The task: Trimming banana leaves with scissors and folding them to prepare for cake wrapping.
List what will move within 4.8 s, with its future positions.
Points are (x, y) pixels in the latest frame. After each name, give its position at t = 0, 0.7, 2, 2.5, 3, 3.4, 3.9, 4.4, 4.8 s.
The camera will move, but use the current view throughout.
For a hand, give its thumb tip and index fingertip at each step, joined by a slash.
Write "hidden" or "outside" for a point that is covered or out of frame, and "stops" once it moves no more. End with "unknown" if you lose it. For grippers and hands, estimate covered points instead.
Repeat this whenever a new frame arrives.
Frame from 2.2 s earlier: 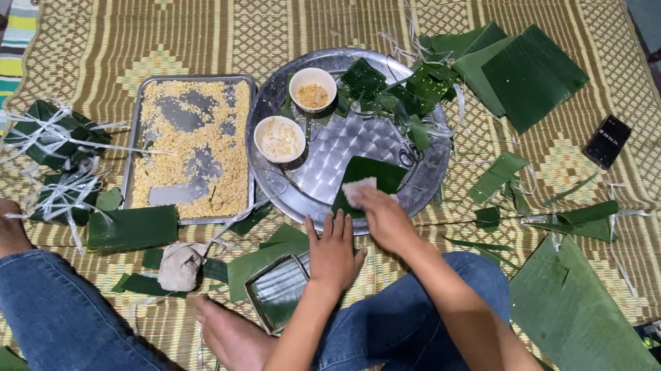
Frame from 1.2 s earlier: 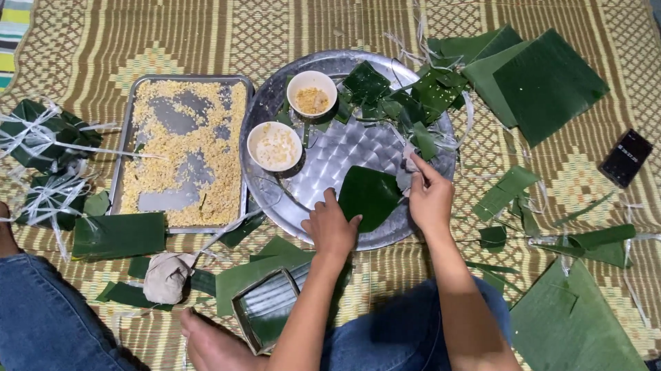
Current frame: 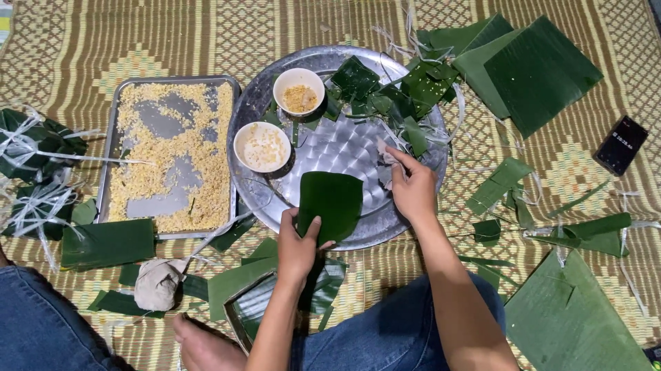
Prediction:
square banana leaf piece: (330, 206) (315, 208) (331, 195) (327, 199) (328, 200) (333, 196) (334, 207) stops
small pinkish-grey wiping cloth: (387, 160) (390, 156) (346, 189) (337, 182) (340, 162) (355, 201) (379, 160) (397, 167) (362, 168)
left hand: (316, 217)/(308, 211) (389, 245)/(387, 238) (354, 264)/(341, 226) (356, 261)/(340, 226) (355, 262)/(342, 223) (355, 264)/(340, 228) (333, 251)/(340, 226) (311, 227)/(313, 224) (339, 254)/(330, 234)
right hand: (399, 170)/(387, 149) (398, 168)/(389, 149) (336, 212)/(329, 193) (340, 203)/(323, 183) (329, 180)/(328, 159) (329, 225)/(342, 196) (384, 177)/(376, 154) (406, 168)/(402, 142) (373, 182)/(357, 164)

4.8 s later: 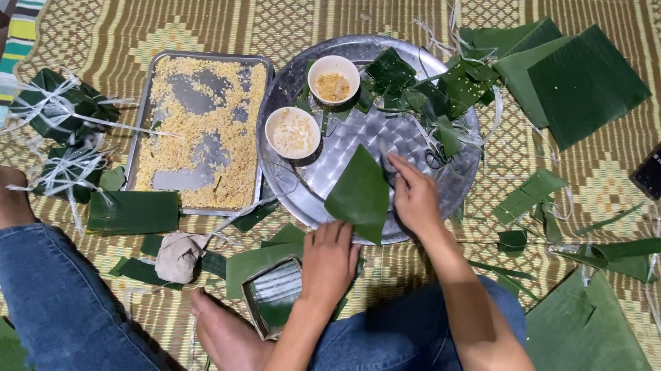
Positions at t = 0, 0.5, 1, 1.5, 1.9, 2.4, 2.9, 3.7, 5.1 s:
square banana leaf piece: (359, 195) (357, 187) (351, 193) (348, 185) (357, 184) (358, 193) (355, 189) (374, 194) (323, 206)
small pinkish-grey wiping cloth: (390, 163) (361, 196) (370, 164) (364, 168) (356, 191) (379, 152) (380, 175) (412, 132) (307, 229)
left hand: (358, 246)/(351, 225) (373, 264)/(354, 230) (368, 264)/(355, 221) (369, 264)/(355, 220) (371, 265)/(356, 222) (370, 266)/(359, 221) (368, 266)/(360, 221) (360, 180)/(347, 175) (268, 194)/(315, 174)
right hand: (399, 178)/(386, 158) (344, 221)/(346, 198) (369, 191)/(359, 162) (346, 185)/(346, 164) (364, 215)/(350, 195) (375, 181)/(373, 151) (361, 194)/(369, 172) (429, 154)/(418, 130) (298, 263)/(277, 230)

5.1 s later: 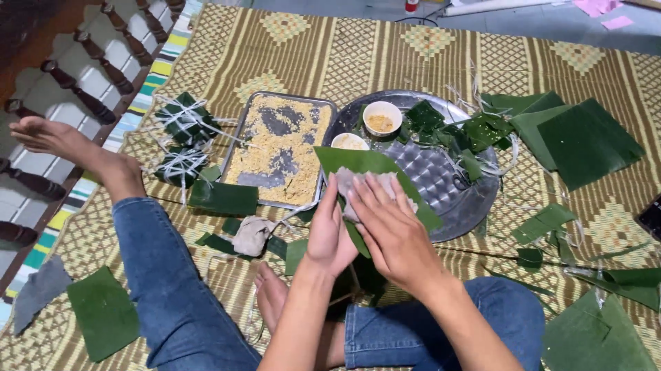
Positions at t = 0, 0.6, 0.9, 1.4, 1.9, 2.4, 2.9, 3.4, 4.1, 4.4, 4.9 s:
square banana leaf piece: (374, 191) (311, 211) (319, 239) (326, 253) (339, 272) (280, 242) (332, 245) (349, 241) (349, 242) (351, 244) (354, 223)
small pinkish-grey wiping cloth: (370, 194) (416, 205) (418, 198) stops
black-handled scissors: (452, 177) (452, 177) (452, 177) (452, 177) (452, 177) (452, 177) (451, 176) (464, 190) (463, 167) (451, 175) (411, 191)
left hand: (334, 175)/(369, 166) (287, 206)/(286, 187) (308, 233)/(303, 216) (280, 247)/(287, 243) (335, 267)/(327, 234) (267, 242)/(263, 220) (320, 240)/(313, 221) (337, 238)/(331, 216) (337, 240)/(332, 221) (339, 242)/(333, 222) (343, 223)/(335, 206)
right hand: (358, 223)/(346, 194) (403, 216)/(398, 202) (347, 248)/(347, 227) (374, 244)/(375, 232) (421, 256)/(419, 244) (464, 193)/(465, 181) (456, 187)/(465, 174) (471, 190)/(473, 177) (466, 171)/(476, 159) (446, 180)/(451, 167) (409, 205)/(407, 190)

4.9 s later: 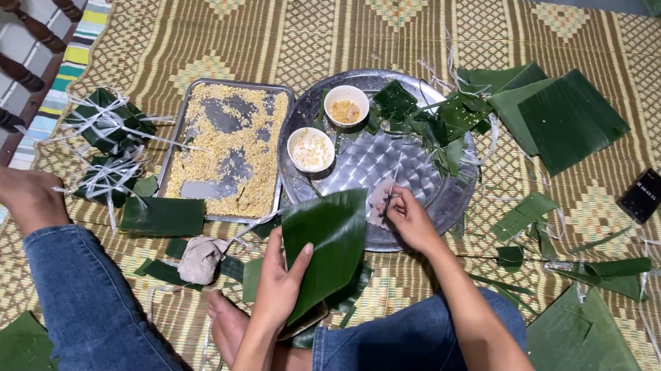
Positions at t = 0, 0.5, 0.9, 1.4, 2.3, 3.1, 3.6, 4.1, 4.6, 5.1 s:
square banana leaf piece: (323, 247) (344, 187) (357, 188) (357, 190) (360, 196) (365, 197) (387, 186) (368, 168) (361, 176) (369, 197)
black-handled scissors: (391, 194) (405, 199) (397, 201) (397, 199) (398, 201) (405, 200) (432, 185) (420, 194) (419, 189) (389, 224)
left hand: (310, 250)/(301, 228) (327, 188)/(318, 164) (341, 187)/(334, 163) (340, 189)/(334, 164) (344, 196)/(340, 172) (349, 199)/(346, 173) (369, 184)/(367, 159) (370, 175)/(348, 148) (371, 192)/(341, 163) (361, 205)/(335, 196)
right hand: (389, 211)/(386, 193) (410, 210)/(393, 194) (396, 210)/(389, 192) (395, 210)/(391, 192) (395, 209)/(393, 192) (401, 208)/(399, 191) (426, 194)/(424, 180) (422, 189)/(412, 176) (400, 199)/(408, 179) (379, 217)/(377, 213)

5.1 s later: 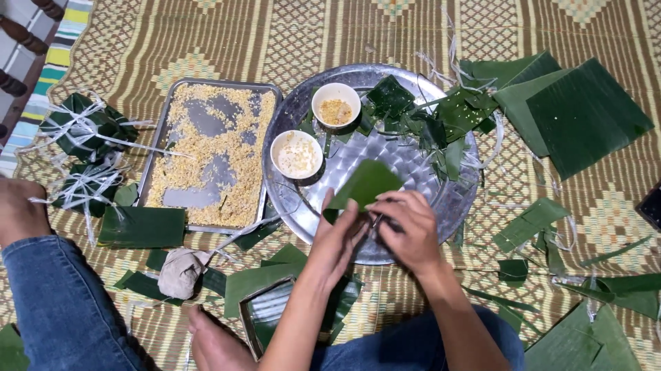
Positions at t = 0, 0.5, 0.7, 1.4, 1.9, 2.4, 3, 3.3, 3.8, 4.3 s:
square banana leaf piece: (364, 191) (336, 197) (316, 181) (326, 205) (307, 241) (289, 243) (293, 239) (292, 237) (293, 227) (300, 239)
black-handled scissors: (382, 220) (366, 223) (391, 222) (413, 198) (417, 222) (382, 262) (386, 268) (383, 266) (381, 260) (385, 261)
left hand: (354, 200)/(330, 190) (337, 207)/(337, 215) (322, 201)/(318, 190) (300, 219)/(302, 207) (303, 220)/(299, 221) (295, 220)/(290, 206) (300, 223)/(301, 200) (300, 222)/(303, 194) (301, 213)/(300, 185) (309, 221)/(312, 191)
right hand: (375, 212)/(373, 208) (358, 229)/(353, 226) (375, 214)/(385, 196) (380, 220)/(393, 196) (409, 236)/(397, 210) (382, 296)/(365, 254) (382, 298)/(369, 260) (381, 298)/(367, 263) (383, 292)/(367, 262) (383, 289)/(371, 260)

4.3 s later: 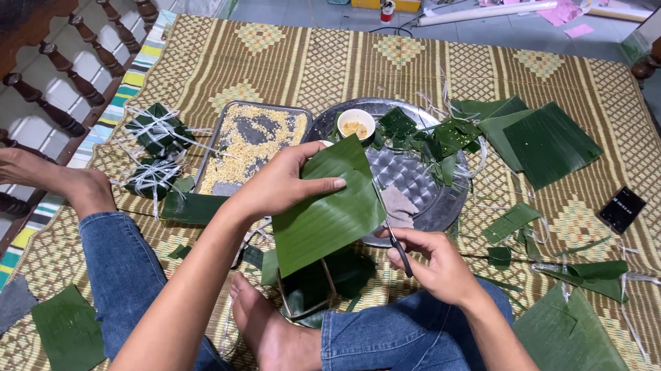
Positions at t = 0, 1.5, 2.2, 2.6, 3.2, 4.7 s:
square banana leaf piece: (328, 204) (337, 216) (339, 226) (342, 228) (343, 233) (348, 230)
black-handled scissors: (391, 234) (397, 238) (400, 245) (403, 250) (403, 251) (428, 176)
left hand: (337, 187)/(338, 169) (350, 203)/(350, 184) (347, 188)/(352, 187) (350, 195)/(355, 193) (354, 201)/(356, 202) (357, 201)/(358, 202)
right hand: (390, 256)/(380, 235) (388, 248)/(378, 228) (388, 248)/(378, 231) (388, 249)/(378, 227) (395, 244)/(382, 223) (421, 180)/(418, 175)

